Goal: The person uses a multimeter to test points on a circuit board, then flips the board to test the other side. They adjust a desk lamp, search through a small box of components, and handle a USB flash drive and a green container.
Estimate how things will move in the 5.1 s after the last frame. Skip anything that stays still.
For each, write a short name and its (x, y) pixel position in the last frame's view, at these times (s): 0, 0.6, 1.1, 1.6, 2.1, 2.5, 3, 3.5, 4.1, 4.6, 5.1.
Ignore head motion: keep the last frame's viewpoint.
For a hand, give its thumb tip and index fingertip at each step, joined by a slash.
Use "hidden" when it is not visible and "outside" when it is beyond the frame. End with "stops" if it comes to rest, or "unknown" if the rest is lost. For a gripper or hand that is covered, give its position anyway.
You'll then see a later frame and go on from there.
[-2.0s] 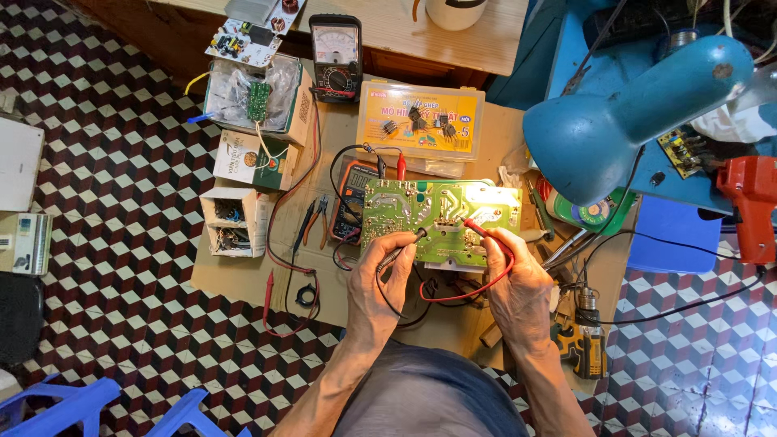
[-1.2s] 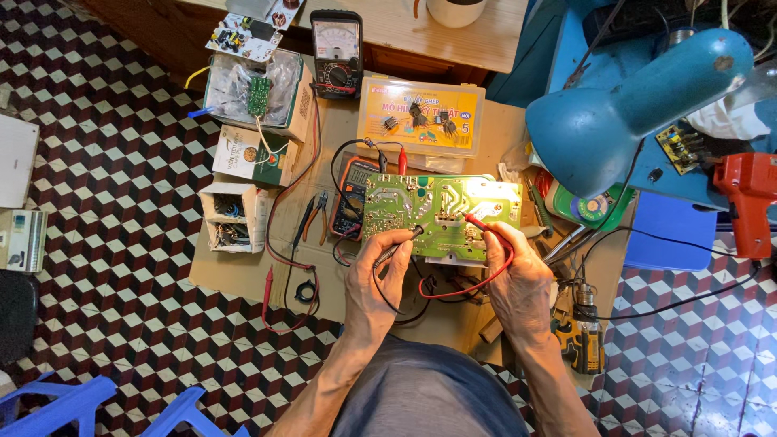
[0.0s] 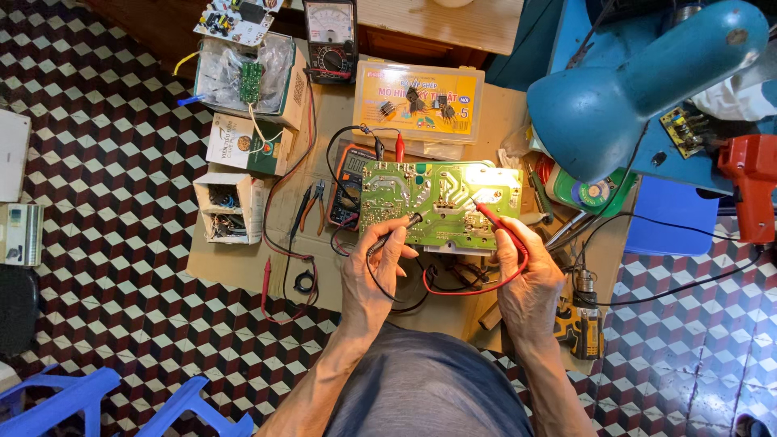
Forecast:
black multimeter probe: (396, 232) (401, 228) (410, 222) (421, 218) (421, 216) (422, 215) (422, 214) (426, 214) (427, 209) stops
red multimeter probe: (492, 217) (478, 216) (477, 216) (478, 214) (477, 213) (477, 213) (478, 214) (485, 212) (480, 212) (469, 212) (468, 209)
left hand: (400, 234)/(407, 223) (405, 233)/(412, 219) (416, 225)/(421, 214) (430, 220)/(432, 211) (431, 217)/(433, 208) (430, 216)/(432, 207) (431, 215)/(432, 206) (435, 215)/(432, 205) (433, 211)/(429, 209) (429, 206)/(423, 203) (430, 205)/(423, 200)
right hand: (501, 236)/(504, 218) (486, 228)/(493, 214) (484, 228)/(492, 213) (484, 225)/(490, 212) (485, 225)/(491, 211) (486, 225)/(490, 212) (486, 225)/(492, 212) (494, 226)/(498, 211) (499, 221)/(500, 210) (482, 220)/(485, 210) (478, 216)/(483, 205)

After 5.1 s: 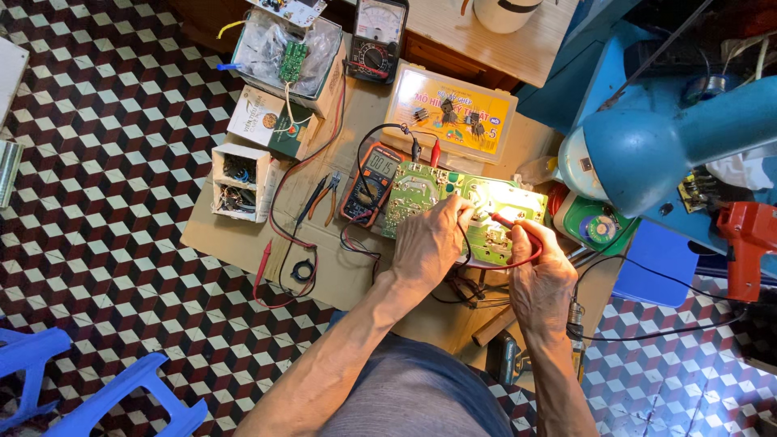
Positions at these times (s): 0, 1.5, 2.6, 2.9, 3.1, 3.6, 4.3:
left hand: (470, 212)/(463, 206) (472, 211)/(463, 209) (482, 216)/(480, 216) (486, 211)/(483, 209) (489, 207)/(483, 213) (482, 222)/(477, 217) (474, 217)/(471, 210)
right hand: (516, 230)/(519, 221) (514, 226)/(519, 216) (513, 216)/(518, 214) (516, 214)/(521, 209) (517, 214)/(519, 210) (518, 212)/(521, 206) (522, 213)/(526, 206)

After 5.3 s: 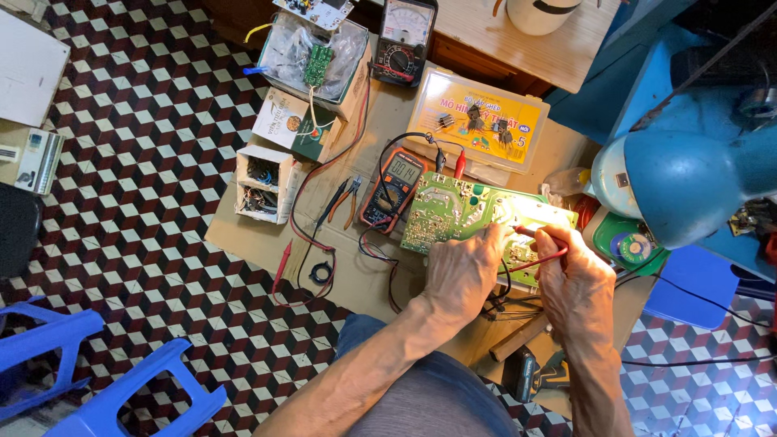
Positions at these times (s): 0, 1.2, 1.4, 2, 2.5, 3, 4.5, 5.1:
black multimeter probe: hidden hidden hidden (424, 316) (448, 323) stops
red multimeter probe: (529, 233) (530, 235) (529, 240) (481, 342) (476, 310) hidden hidden hidden
black power plug with cord: hidden hidden hidden hidden hidden outside (769, 69) (740, 73)
left hand: (495, 241)/(493, 235) (497, 239)/(498, 227) (497, 241)/(498, 233) (428, 320)/(420, 312) (433, 326)/(437, 318) (647, 398)/(662, 380) (660, 352)/(653, 329) (678, 351)/(668, 329)
right hand: (540, 234)/(543, 226) (541, 238)/(541, 233) (538, 241)/(538, 236) (475, 347)/(478, 328) (478, 363)/(490, 342) outside/(753, 317) (766, 83)/(774, 61) (738, 81)/(753, 66)

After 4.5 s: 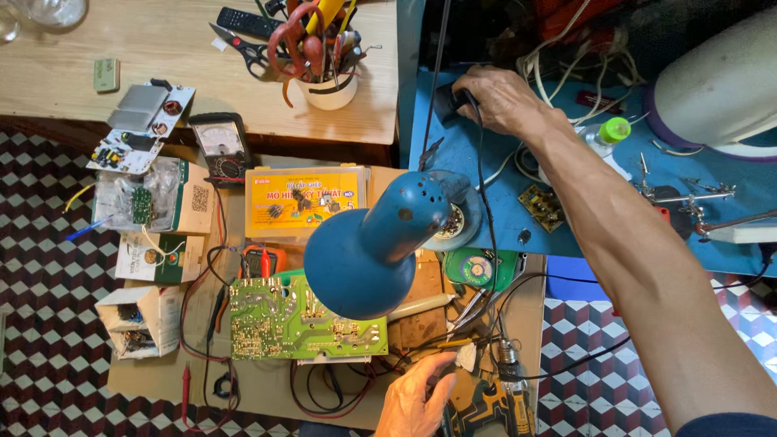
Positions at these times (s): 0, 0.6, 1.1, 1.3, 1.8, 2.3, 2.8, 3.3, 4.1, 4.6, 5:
black power plug with cord: (461, 97) (453, 102) (470, 83) (478, 95) (495, 278) (448, 303) hidden hidden hidden hidden hidden
left hand: (450, 377)/(449, 354) (451, 376)/(450, 354) (450, 388)/(449, 366) (456, 387)/(455, 365) (444, 408)/(445, 388) outside/(396, 421) outside/(394, 419) (395, 436)/(396, 417) outside/(386, 419) (367, 420)/(360, 419) (276, 427)/(286, 403)
right hand: (465, 108)/(461, 90) (453, 109)/(459, 94) (465, 87)/(477, 66) (455, 92)/(470, 84) (485, 290)/(501, 271) (421, 318)/(422, 292) (408, 328)/(429, 317) (456, 325)/(468, 322) (476, 306)/(510, 296) (441, 346)/(446, 338) (359, 392)/(389, 363)

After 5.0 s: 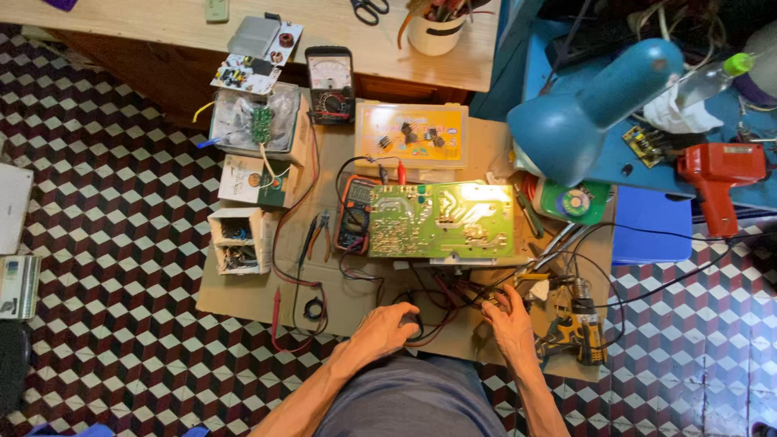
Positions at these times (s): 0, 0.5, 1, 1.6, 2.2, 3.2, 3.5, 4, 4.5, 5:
white two-compartment component box: (242, 242) (242, 242) (242, 242) (242, 242) (242, 242) (251, 232) (249, 233) (258, 223) (259, 226) (251, 221)
left hand: (410, 326)/(412, 309) (349, 283)/(350, 277) (496, 312)/(514, 337) (557, 311)/(550, 306) (523, 282)/(529, 274) (275, 257)/(217, 247) (271, 254)/(215, 240) (254, 251)/(239, 246) (248, 252)/(241, 248) (238, 249)/(235, 245)
right hand: (485, 301)/(505, 282) (442, 332)/(450, 319) (527, 341)/(548, 315) (631, 314)/(586, 291) (571, 268)/(560, 251) (389, 296)/(386, 274) (386, 306)/(382, 287) (359, 301)/(362, 285) (348, 320)/(352, 302) (343, 348)/(350, 329)

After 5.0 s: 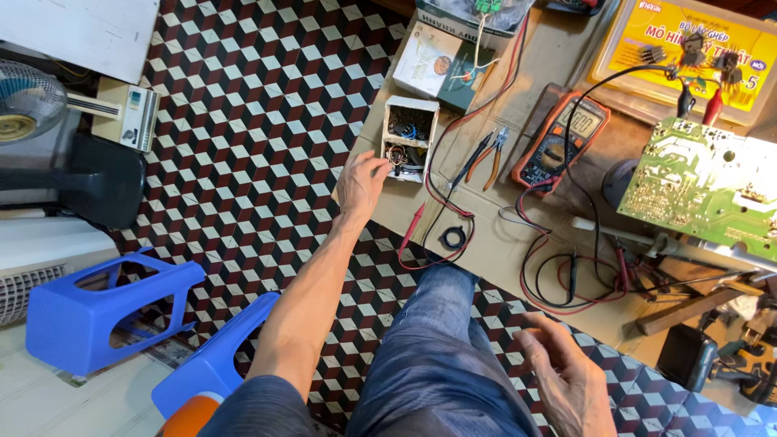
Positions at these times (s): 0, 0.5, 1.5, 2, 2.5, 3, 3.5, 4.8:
white two-compartment component box: (409, 140) (415, 145) (478, 203) outside outside outside outside outside
left hand: (390, 169)/(384, 162) (391, 162)/(393, 157) (441, 203)/(431, 198) outside outside outside outside outside
right hand: (529, 342)/(531, 319) (505, 321)/(507, 301) (566, 312)/(572, 293) outside outside outside outside outside

